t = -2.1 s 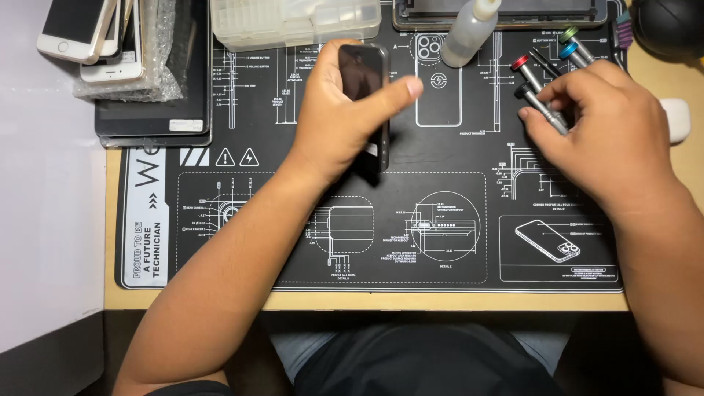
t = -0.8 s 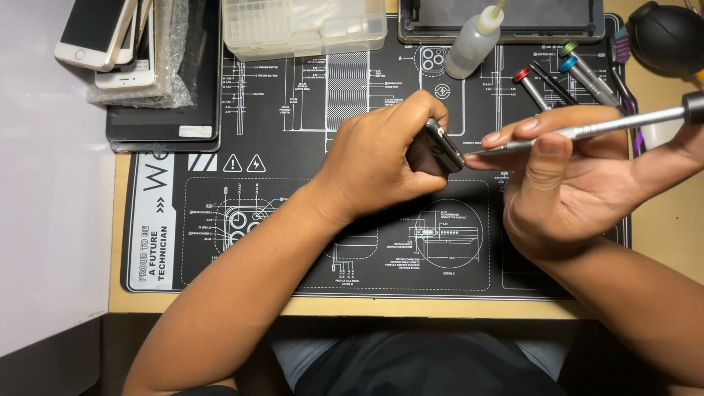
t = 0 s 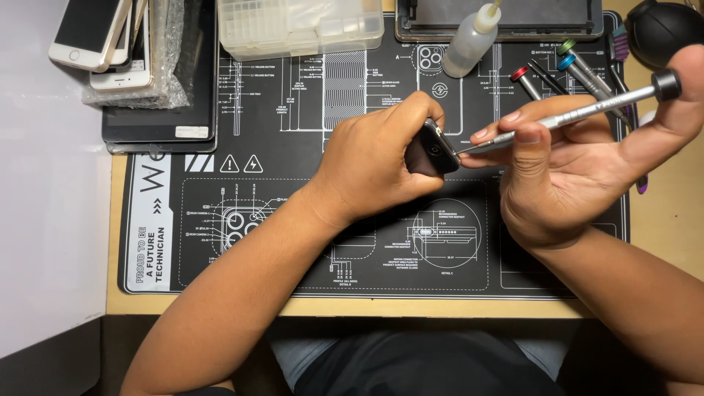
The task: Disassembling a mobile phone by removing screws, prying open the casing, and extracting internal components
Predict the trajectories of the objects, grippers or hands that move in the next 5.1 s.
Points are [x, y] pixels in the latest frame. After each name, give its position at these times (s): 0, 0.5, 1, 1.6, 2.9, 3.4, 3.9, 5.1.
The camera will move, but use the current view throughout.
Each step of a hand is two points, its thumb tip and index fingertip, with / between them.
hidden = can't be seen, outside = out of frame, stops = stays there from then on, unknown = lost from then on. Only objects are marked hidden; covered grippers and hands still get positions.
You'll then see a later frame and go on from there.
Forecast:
black smartphone: [433, 148] [432, 144] [432, 141] [434, 140] [433, 148] [426, 142] [410, 129] [442, 161]
silver screwdriver with black cap: [574, 116] [568, 102] [562, 91] [565, 90] [492, 139] [494, 122] [474, 112] [591, 165]
left hand: [437, 172]/[430, 128] [432, 169]/[427, 122] [431, 169]/[429, 119] [430, 169]/[434, 121] [437, 168]/[438, 122] [422, 170]/[433, 112] [410, 159]/[420, 101] [430, 170]/[441, 139]
right hand: [536, 118]/[675, 58] [542, 109]/[681, 36] [520, 92]/[657, 32] [525, 87]/[660, 28] [463, 148]/[458, 143] [478, 131]/[483, 130] [467, 119]/[463, 113] [541, 159]/[685, 187]

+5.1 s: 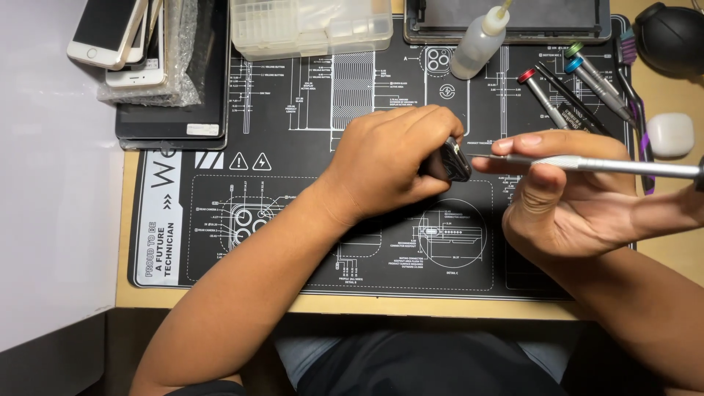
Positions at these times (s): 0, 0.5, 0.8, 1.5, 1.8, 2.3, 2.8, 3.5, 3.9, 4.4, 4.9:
black smartphone: [450, 161] [448, 161] [448, 162] [451, 160] [455, 163] [459, 168] [461, 168] [458, 164] [458, 170] [459, 172] [463, 176]
silver screwdriver with black cap: [600, 165] [589, 153] [589, 151] [588, 147] [592, 143] [592, 145] [594, 148] [590, 138] [583, 143] [587, 153] [583, 146]
left hand: [438, 170]/[449, 139] [439, 166]/[450, 141] [441, 170]/[451, 139] [440, 170]/[449, 139] [446, 170]/[450, 143] [448, 181]/[452, 145] [450, 186]/[452, 144] [460, 174]/[463, 134] [451, 182]/[461, 138] [457, 182]/[462, 135] [445, 196]/[467, 136]
right hand: [549, 159]/[693, 186] [537, 144]/[658, 150] [539, 146]/[692, 163] [528, 136]/[695, 147] [535, 150]/[695, 133] [551, 146]/[686, 140] [546, 137]/[691, 136] [534, 136]/[697, 128] [530, 151]/[670, 132] [530, 162]/[669, 151] [535, 156]/[658, 141]

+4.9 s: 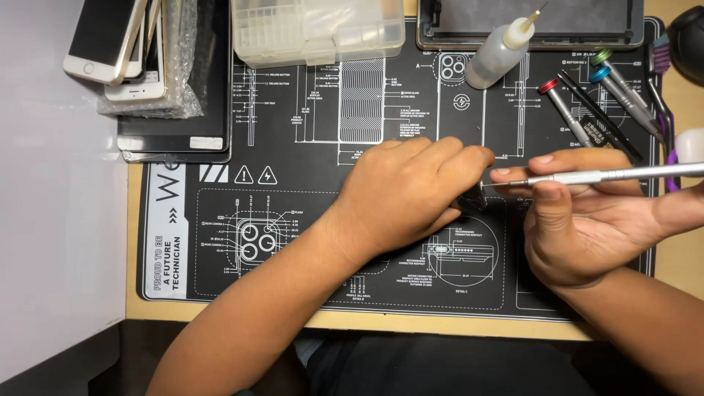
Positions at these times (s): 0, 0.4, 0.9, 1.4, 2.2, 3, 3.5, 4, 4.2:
black smartphone: [473, 196] [462, 195] [449, 192] [441, 194] [446, 202] [429, 190] [429, 189] [421, 172] [420, 168]
silver screwdriver with black cap: [603, 176] [588, 151] [602, 137] [507, 179] [490, 177] [497, 133] [500, 133] [513, 137] [520, 126]
left hand: [455, 213]/[478, 158] [448, 215]/[465, 160] [440, 212]/[436, 166] [433, 221]/[425, 178] [439, 224]/[438, 176] [425, 219]/[419, 169] [426, 219]/[419, 169] [448, 208]/[434, 155] [450, 209]/[433, 151]
right hand: [550, 180]/[686, 182] [545, 170]/[689, 136] [543, 151]/[690, 81] [465, 185]/[454, 173] [463, 183]/[477, 192] [495, 138]/[498, 122] [501, 133]/[491, 122] [513, 140]/[515, 129] [523, 132]/[524, 118]

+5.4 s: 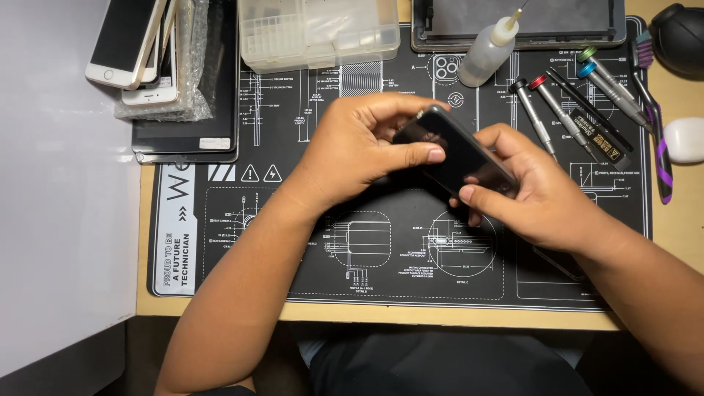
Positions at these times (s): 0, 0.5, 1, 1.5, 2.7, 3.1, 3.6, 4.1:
black smartphone: [455, 156] [470, 145] [462, 159] [461, 171] [463, 162] stops
left hand: [441, 157]/[443, 112] [461, 152]/[453, 102] [455, 202]/[459, 138] [450, 211]/[452, 146] [459, 201]/[453, 145] [458, 200]/[456, 142] [457, 198]/[464, 134] [458, 202]/[459, 140]
right hand: [462, 192]/[466, 165] [470, 186]/[455, 133] [458, 208]/[471, 131] [466, 215]/[474, 127] [468, 209]/[480, 109] [469, 209]/[479, 109] [467, 205]/[481, 107] [467, 202]/[484, 106]

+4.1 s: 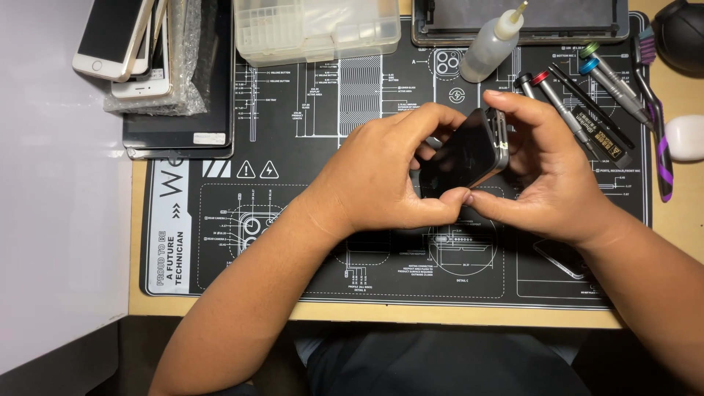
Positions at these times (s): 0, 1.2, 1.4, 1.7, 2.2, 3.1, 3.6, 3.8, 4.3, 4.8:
black smartphone: [465, 155] [470, 149] [469, 147] [473, 159] [472, 162] [465, 158] [470, 158] [478, 172] [482, 194] [471, 208]
left hand: [461, 199]/[462, 135] [462, 195]/[469, 121] [460, 197]/[471, 125] [465, 190]/[477, 138] [471, 182]/[470, 148] [445, 188]/[472, 127] [455, 191]/[471, 130] [441, 153]/[464, 127] [443, 245]/[507, 165] [441, 237]/[500, 184]
right hand: [468, 199]/[487, 101] [486, 181]/[492, 94] [484, 175]/[494, 90] [487, 164]/[487, 102] [491, 152]/[481, 102] [473, 177]/[500, 112] [480, 171]/[500, 109] [513, 153]/[489, 118] [496, 152]/[451, 150] [477, 174]/[452, 176]

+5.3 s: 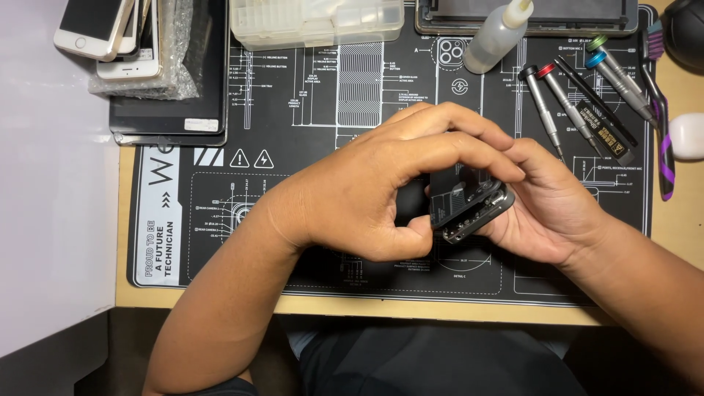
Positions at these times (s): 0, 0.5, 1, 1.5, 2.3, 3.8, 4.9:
black smartphone: [468, 198] [468, 199] [469, 197] [482, 166] [453, 161] [446, 154] [444, 149]
flat black pry tool with gold lettering: [604, 130] [604, 130] [604, 130] [604, 130] [604, 130] [600, 130] [649, 89]
left hand: [417, 220]/[515, 176] [422, 222]/[521, 174] [424, 223]/[522, 173] [426, 209]/[479, 105] [439, 210]/[481, 87] [454, 200]/[464, 106] [456, 192]/[461, 108]
right hand: [488, 153]/[455, 153] [486, 151]/[460, 158] [490, 151]/[462, 152] [515, 157]/[513, 107] [472, 177]/[484, 107] [593, 155]/[615, 137] [608, 89]/[624, 78]

